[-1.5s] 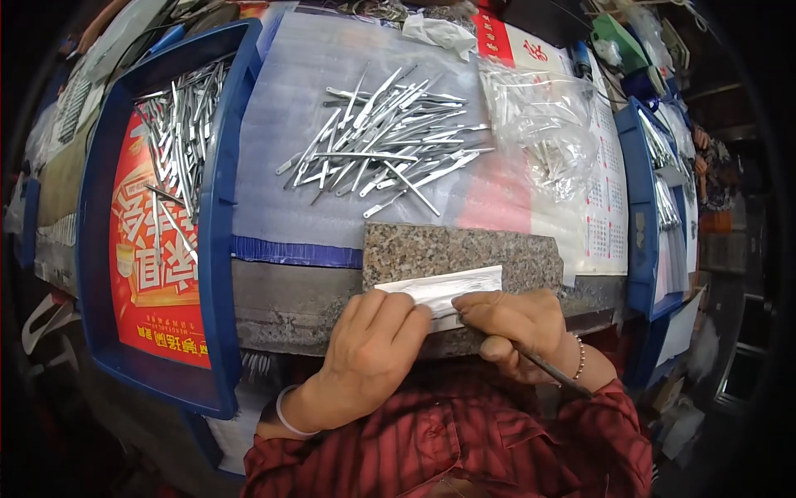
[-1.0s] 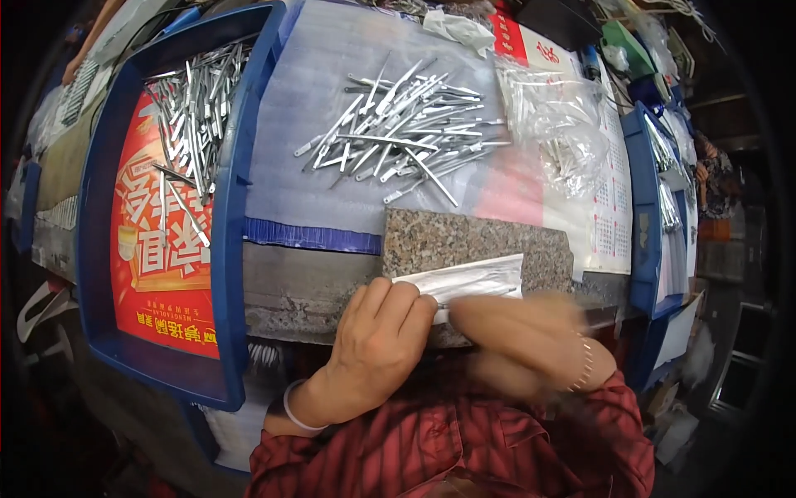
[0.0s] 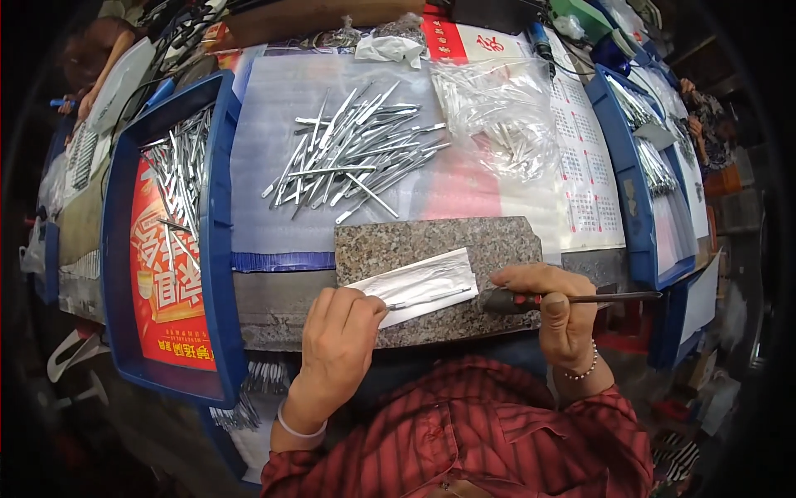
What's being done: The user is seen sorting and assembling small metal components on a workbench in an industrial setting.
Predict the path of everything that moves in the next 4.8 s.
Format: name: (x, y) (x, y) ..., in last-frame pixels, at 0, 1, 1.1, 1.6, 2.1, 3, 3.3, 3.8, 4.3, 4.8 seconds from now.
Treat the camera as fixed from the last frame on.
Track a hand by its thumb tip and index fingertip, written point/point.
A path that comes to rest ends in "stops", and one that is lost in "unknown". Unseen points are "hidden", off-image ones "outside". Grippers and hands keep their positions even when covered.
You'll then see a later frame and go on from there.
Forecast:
screwdriver with black and red handle: (560, 299) (565, 293) (578, 305) (511, 335) (511, 344) (445, 362) (416, 395) (397, 419) (518, 322) (508, 305)
slim silver metal handle: (425, 300) (413, 302) (404, 322) (443, 386) (446, 388) (269, 407) (221, 412) hidden hidden hidden
left hand: (377, 313)/(376, 308) (375, 317)/(372, 316) (374, 342)/(370, 340) (406, 407)/(411, 396) (406, 417)/(413, 411) (270, 427)/(266, 421) (228, 423)/(224, 421) outside outside (417, 346)/(403, 310)
right hand: (547, 299)/(508, 281) (547, 282)/(516, 278) (562, 293)/(531, 283) (482, 345)/(465, 349) (482, 350)/(463, 356) (415, 374)/(406, 368) (396, 408)/(393, 400) (393, 432)/(385, 420) (484, 327)/(474, 306) (494, 311)/(482, 287)

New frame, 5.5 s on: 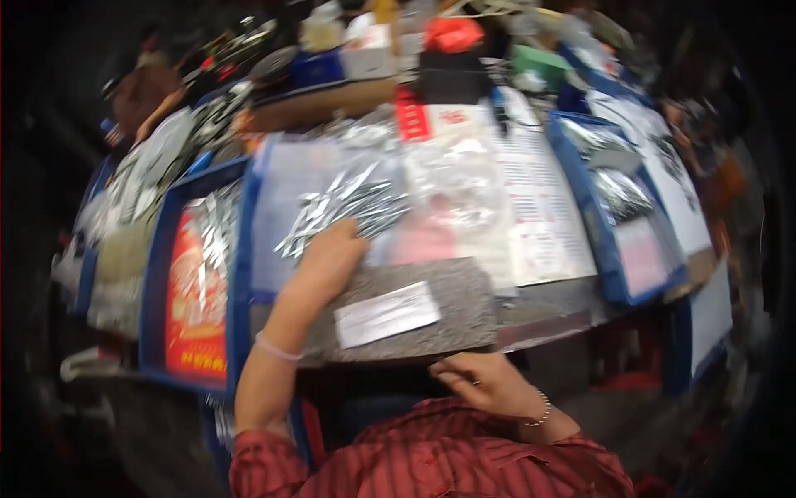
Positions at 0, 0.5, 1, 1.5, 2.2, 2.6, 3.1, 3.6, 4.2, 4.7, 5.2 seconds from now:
screwdriver with black and red handle: (463, 373) (496, 359) (519, 319) (506, 248) (471, 327) (447, 371) (453, 355) (459, 392) (452, 396) (450, 398) (441, 414)
slim silver metal handle: hidden hidden (466, 356) (358, 392) (373, 395) (413, 373) (421, 379) (409, 391) (402, 386) (404, 386) (390, 374)
left hand: (355, 254)/(355, 254) (392, 334)/(396, 307) (444, 386)/(443, 347) (359, 395)/(361, 385) (357, 382)/(364, 376) (402, 372)/(407, 366) (410, 381)/(415, 375) (380, 373)/(398, 365) (376, 370)/(393, 361) (377, 366)/(393, 361) (377, 372)/(388, 367)
right hand: (446, 380)/(439, 369) (468, 363)/(460, 347) (496, 322)/(497, 331) (469, 265)/(469, 269) (473, 228)/(472, 224) (446, 383)/(446, 367) (439, 373)/(432, 369) (434, 402)/(422, 379) (431, 403)/(412, 376) (425, 405)/(405, 376) (425, 388)/(409, 373)

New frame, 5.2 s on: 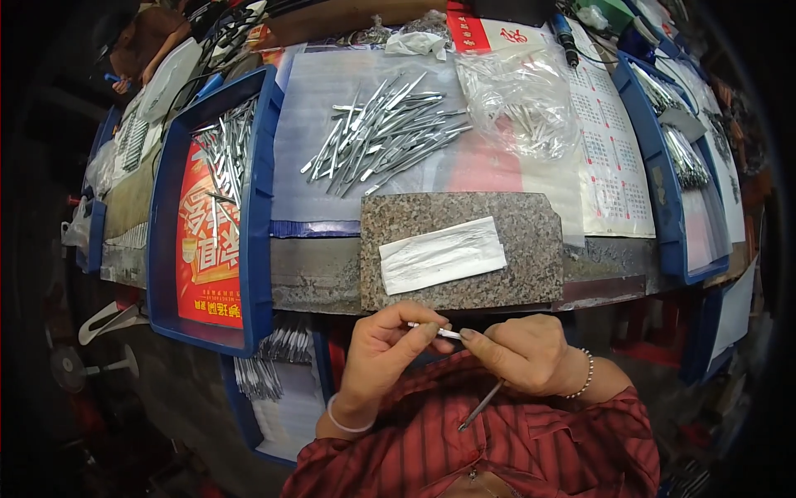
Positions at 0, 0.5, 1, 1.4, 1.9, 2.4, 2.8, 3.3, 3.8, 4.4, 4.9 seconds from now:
screwdriver with black and red handle: (500, 383) (505, 309) (560, 308) (554, 296) (474, 334) (481, 293) (537, 302) (561, 290) (519, 333) (507, 346) (451, 351)
slim silver metal handle: (448, 334) (454, 290) (440, 274) (445, 272) (428, 274) (417, 278) (427, 274) (420, 299) (438, 362) (429, 369) (285, 380)
left hand: (429, 327)/(441, 321) (421, 302)/(427, 290) (409, 293)/(418, 273) (410, 292)/(421, 271) (385, 297)/(388, 281) (385, 292)/(389, 280) (387, 289)/(387, 278) (374, 314)/(371, 310) (401, 373)/(396, 373) (401, 382)/(397, 373) (286, 391)/(284, 389)
right hand: (482, 349)/(469, 331) (489, 303)/(479, 275) (521, 311)/(507, 269) (491, 281)/(486, 254) (398, 320)/(421, 294) (434, 294)/(424, 265) (469, 288)/(465, 264) (543, 280)/(515, 270) (481, 344)/(472, 339) (467, 359)/(457, 355) (425, 364)/(419, 356)

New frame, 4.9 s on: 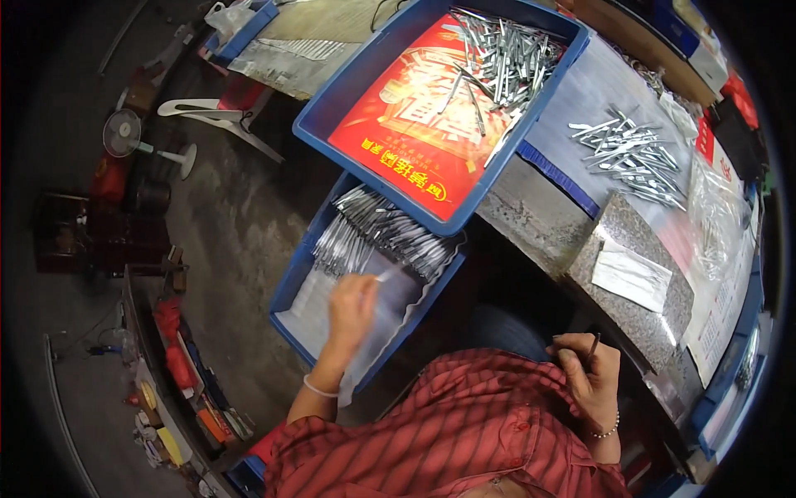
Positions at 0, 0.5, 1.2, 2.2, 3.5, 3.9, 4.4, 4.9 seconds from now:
screwdriver with black and red handle: (590, 355) (556, 358) (580, 378) (697, 341) (708, 288) (652, 368) (633, 392) (620, 406)
slim silver metal handle: (384, 275) (326, 250) hidden hidden hidden hidden hidden hidden
slim silver metal handle: hidden hidden hidden (643, 325) (604, 342) (624, 347) (619, 357) (617, 350)
left hand: (377, 286)/(375, 283) (331, 257)/(326, 247) (582, 129)/(584, 126) (628, 337)/(647, 312) (601, 325)/(607, 319) (621, 330)/(629, 322) (618, 321)/(624, 322) (614, 321)/(622, 321)
right hand: (562, 352)/(560, 342) (539, 360)/(540, 347) (563, 376)/(567, 366) (683, 324)/(683, 333) (698, 294)/(701, 287) (622, 372)/(629, 347) (614, 380)/(631, 351) (611, 377)/(633, 350)

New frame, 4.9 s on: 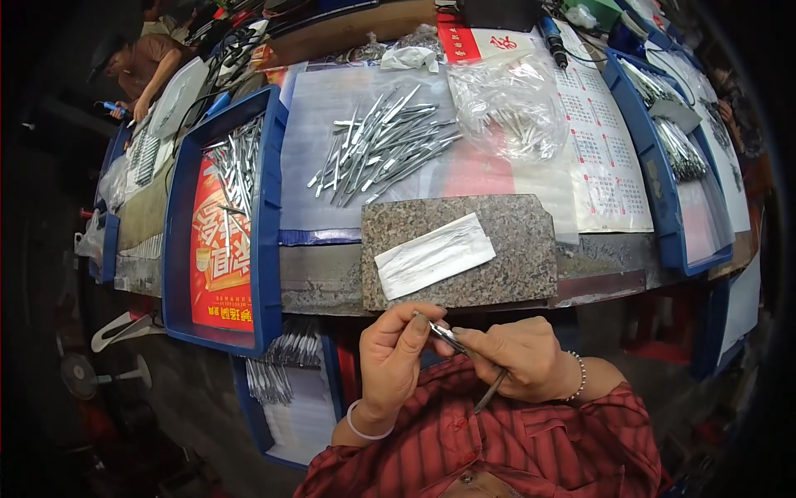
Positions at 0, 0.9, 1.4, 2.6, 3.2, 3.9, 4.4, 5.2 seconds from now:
screwdriver with black and red handle: (500, 377) (487, 379) (521, 270) (547, 269) (481, 277) (483, 315) (455, 317) (483, 304)
slim silver metal handle: (450, 337) (440, 329) (451, 291) (455, 268) (428, 283) (439, 280) (426, 288) (443, 279)
left hand: (419, 321)/(437, 309) (419, 318)/(435, 309) (421, 303)/(420, 297) (422, 290)/(424, 276) (414, 295)/(412, 282) stops
right hand: (475, 356)/(459, 330) (467, 353)/(450, 329) (488, 282)/(485, 267) (510, 253)/(496, 242) (432, 285)/(437, 265) (416, 310)/(418, 281) (422, 309)/(430, 285) (440, 317)/(443, 275)

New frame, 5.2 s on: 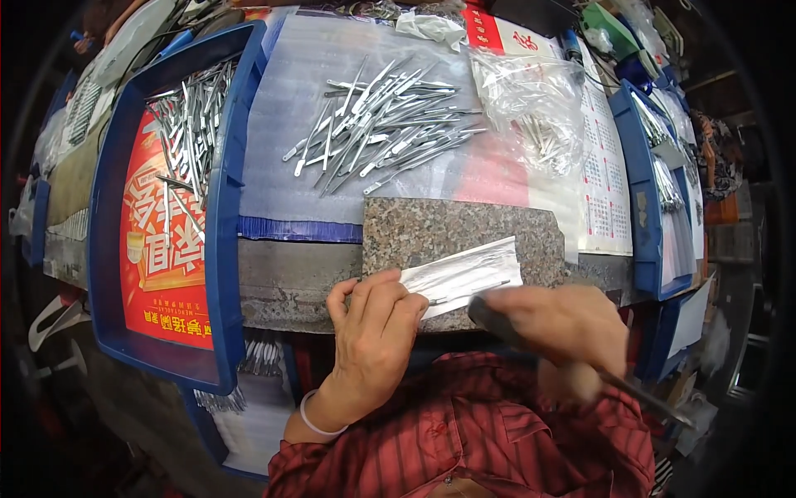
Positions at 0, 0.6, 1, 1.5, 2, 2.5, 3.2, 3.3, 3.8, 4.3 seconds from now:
screwdriver with black and red handle: (570, 357) (570, 301) (559, 319) (536, 348) (512, 358) (546, 335) (502, 341) (519, 338) (566, 335) (598, 345)
slim silver metal handle: (458, 296) (456, 296) (463, 343) (455, 382) (427, 384) (459, 360) (438, 305) (438, 302) (454, 298) (396, 379)
left hand: (413, 315)/(421, 303) (409, 314)/(415, 306) (411, 365)/(419, 361) (409, 395)/(408, 400) (388, 394)/(393, 383) (422, 374)/(424, 368) (421, 322)/(421, 314) (415, 322)/(414, 317) (416, 318)/(416, 315) (348, 397)/(341, 400)
right hand: (521, 371)/(509, 315) (535, 296)/(522, 277) (541, 325)/(522, 310) (492, 372)/(489, 359) (466, 376)/(465, 367) (500, 342)/(497, 336) (457, 349)/(452, 306) (471, 348)/(462, 311) (554, 340)/(500, 304) (590, 333)/(565, 319)

